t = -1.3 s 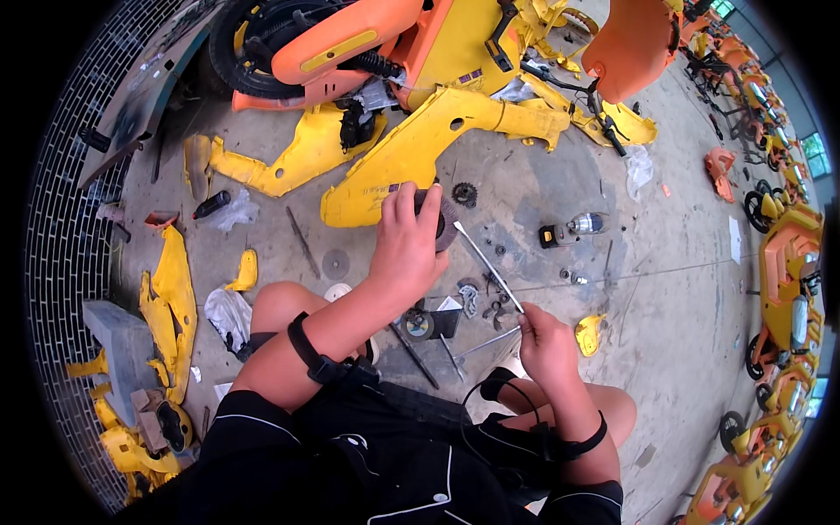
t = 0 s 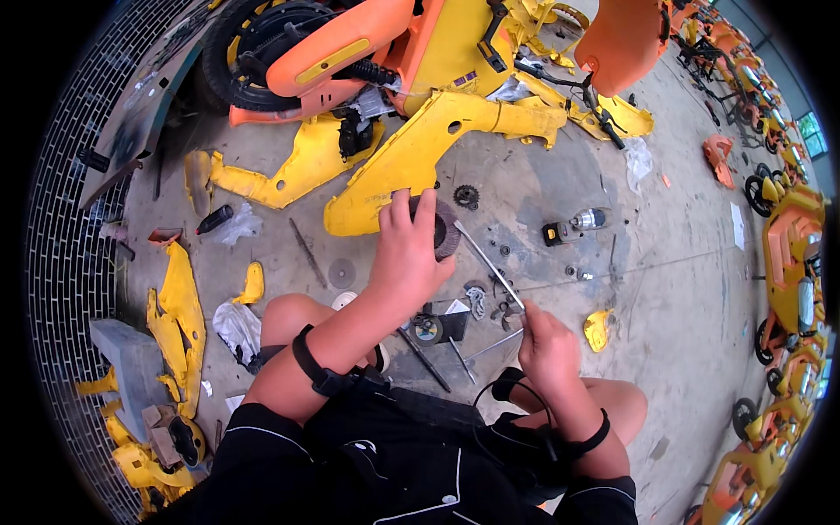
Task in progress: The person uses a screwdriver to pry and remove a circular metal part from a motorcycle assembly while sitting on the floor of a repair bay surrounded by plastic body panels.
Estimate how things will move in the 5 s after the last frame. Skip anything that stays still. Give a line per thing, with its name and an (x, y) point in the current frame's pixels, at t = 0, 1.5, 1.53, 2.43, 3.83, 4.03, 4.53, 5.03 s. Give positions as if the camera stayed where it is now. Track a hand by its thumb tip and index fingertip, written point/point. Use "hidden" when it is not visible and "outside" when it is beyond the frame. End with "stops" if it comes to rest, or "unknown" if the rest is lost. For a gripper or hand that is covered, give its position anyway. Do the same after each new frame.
round abrasive flap disc: (430, 228) (424, 215) (425, 215) (429, 207) (431, 217) (428, 219) (431, 222) (433, 225)
left hand: (442, 255)/(430, 192) (392, 172)/(449, 169) (400, 180)/(450, 171) (435, 207)/(439, 186) (437, 216)/(440, 200) (435, 217)/(440, 202) unknown
right hand: (527, 322)/(526, 305) (528, 310)/(528, 294) (528, 310)/(527, 294) (534, 310)/(535, 291) (530, 315)/(528, 294) (521, 315)/(516, 296) (513, 323)/(500, 308) (513, 319)/(505, 304)

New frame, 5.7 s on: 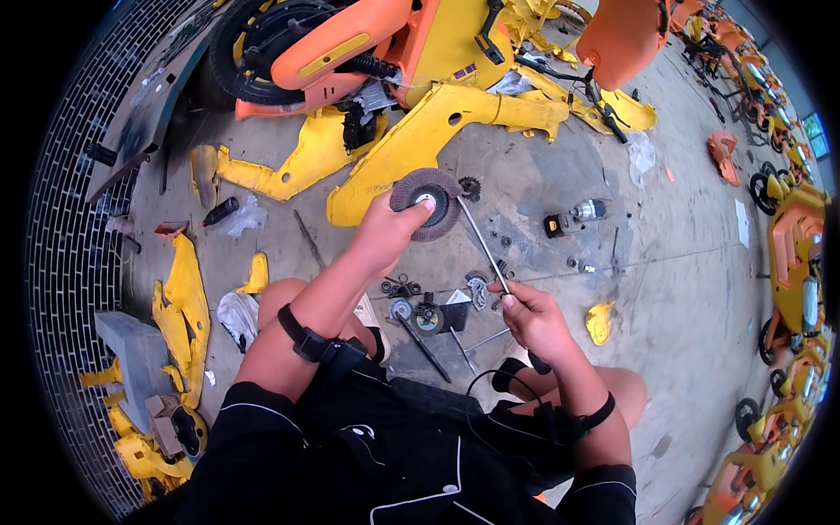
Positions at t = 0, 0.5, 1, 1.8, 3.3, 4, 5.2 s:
round abrasive flap disc: (427, 205) (425, 210) (434, 207) (443, 207) (448, 214) (449, 210) (451, 198)
long flathead screwdriver with black handle: (503, 283) (506, 280) (549, 262) (538, 269) (509, 295) (521, 270) (505, 281)
left hand: (431, 204)/(436, 190) (429, 210)/(437, 197) (437, 204)/(444, 191) (446, 204)/(455, 189) (452, 213)/(459, 207) (454, 211)/(456, 201) (455, 196)/(465, 184)
right hand: (506, 299)/(496, 285) (507, 300)/(496, 287) (544, 268)/(529, 262) (554, 294)/(552, 278) (512, 305)/(498, 311) (526, 292)/(527, 280) (513, 295)/(493, 304)

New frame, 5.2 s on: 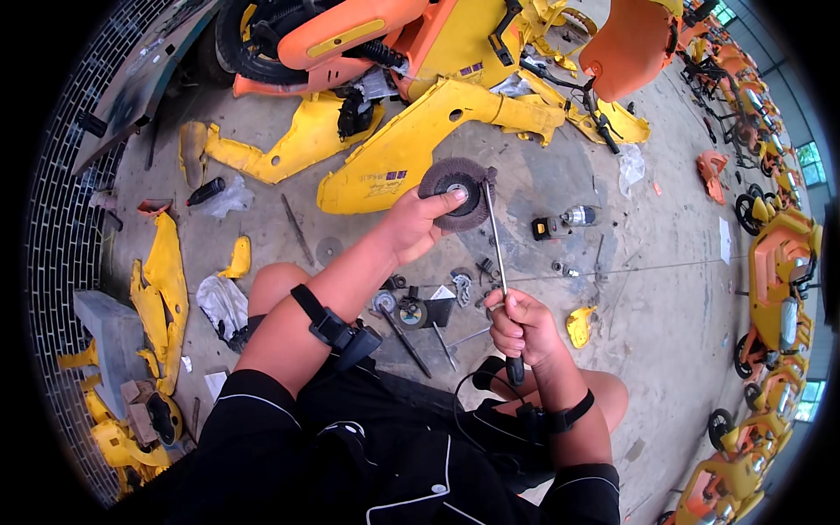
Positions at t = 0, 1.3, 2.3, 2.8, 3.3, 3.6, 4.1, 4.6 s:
long flathead screwdriver with black handle: (503, 281) (531, 267) (531, 264) (531, 264) (529, 267) (518, 278) (522, 267) (519, 261)
left hand: (460, 193)/(469, 181) (446, 189)/(449, 177) (460, 194)/(464, 178) (463, 195)/(466, 178) (458, 196)/(462, 178) (459, 200)/(468, 181) (459, 194)/(469, 175) (449, 186)/(456, 169)
right hand: (510, 295)/(489, 302) (543, 292)/(541, 274) (538, 290)/(534, 279) (541, 288)/(535, 277) (535, 284)/(534, 285) (524, 296)/(516, 311) (528, 274)/(510, 290) (529, 285)/(531, 287)

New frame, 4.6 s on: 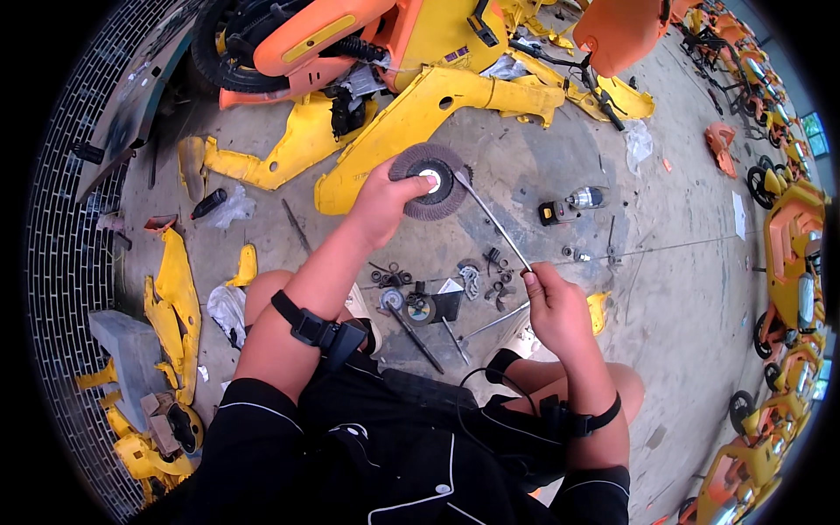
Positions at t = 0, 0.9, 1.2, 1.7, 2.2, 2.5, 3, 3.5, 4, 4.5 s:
round abrasive flap disc: (429, 181) (434, 192) (451, 211) (435, 190) (437, 195) (465, 238) (427, 197) (445, 202) (440, 207) (438, 199)
long flathead screwdriver with black handle: (517, 252) (505, 283) (573, 247) (520, 254) (516, 277) (525, 263) (525, 252) (530, 265) (517, 287) (566, 254)
left hand: (433, 179)/(441, 159) (438, 194)/(451, 171) (452, 212)/(466, 189) (440, 188)/(443, 171) (443, 194)/(449, 171) (459, 229)/(472, 205) (430, 194)/(443, 175) (449, 203)/(455, 183) stops
right hand: (528, 277)/(532, 279) (511, 297)/(500, 313) (576, 250)/(553, 264) (530, 275)/(534, 278) (517, 287)/(508, 300) (526, 280)/(508, 301) (539, 276)/(538, 274) (539, 286)/(541, 288) (521, 304)/(512, 319) (568, 256)/(553, 265)

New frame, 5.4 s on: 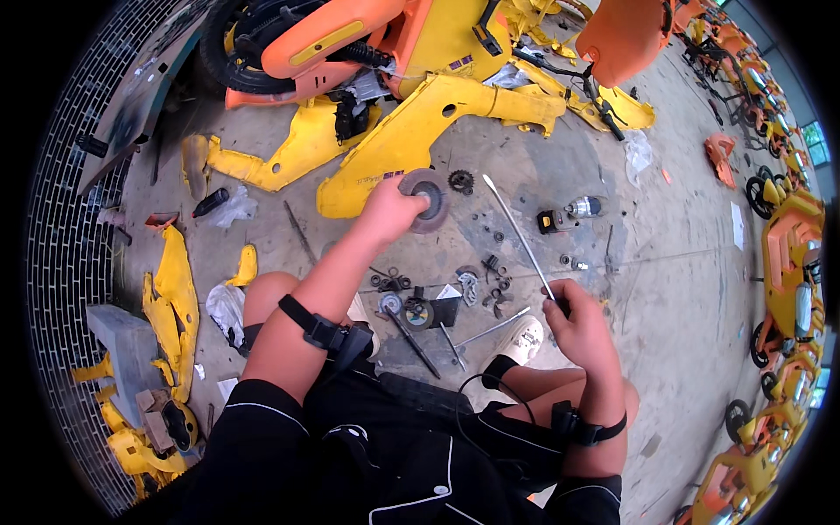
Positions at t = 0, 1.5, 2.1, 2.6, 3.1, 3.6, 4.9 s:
round abrasive flap disc: (423, 201) (425, 190) (419, 187) (412, 192) (395, 195) (418, 200) (423, 195)
long flathead screwdriver with black handle: (535, 265) (505, 272) (481, 282) (485, 290) (491, 270) (499, 266) (504, 268)
left hand: (422, 197)/(423, 183) (430, 188)/(444, 169) (421, 187)/(440, 165) (411, 194)/(428, 172) (397, 193)/(408, 175) (420, 200)/(427, 183) (428, 195)/(433, 177)
right hand: (549, 301)/(546, 288) (516, 301)/(505, 294) (493, 317)/(473, 318) (509, 317)/(491, 318) (510, 306)/(501, 301) (510, 292)/(507, 288) (514, 293)/(512, 289)

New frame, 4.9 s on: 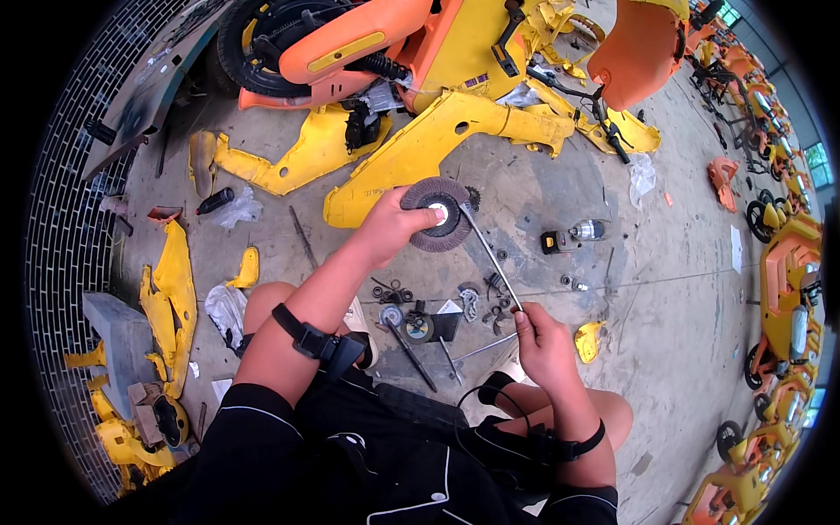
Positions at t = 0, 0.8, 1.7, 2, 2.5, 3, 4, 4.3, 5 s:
round abrasive flap disc: (436, 214) (441, 209) (413, 213) (428, 210) (436, 212) (451, 236) (428, 224) (425, 237) (435, 223)
long flathead screwdriver with black handle: (511, 290) (495, 303) (583, 302) (509, 288) (512, 284) (588, 276) (563, 298) (587, 279) (520, 286)
left hand: (441, 215)/(446, 197) (444, 209)/(458, 189) (413, 210)/(424, 188) (431, 209)/(442, 189) (441, 214)/(449, 194) (449, 231)/(461, 210) (435, 239)/(447, 217) (429, 240)/(444, 219) (439, 225)/(447, 207)
right hand: (519, 314)/(517, 310) (505, 332)/(491, 346) (600, 308)/(587, 317) (524, 316)/(520, 314) (519, 310)/(519, 317) (581, 283)/(566, 299) (575, 304)/(565, 321) (589, 292)/(576, 308) (528, 309)/(536, 313)

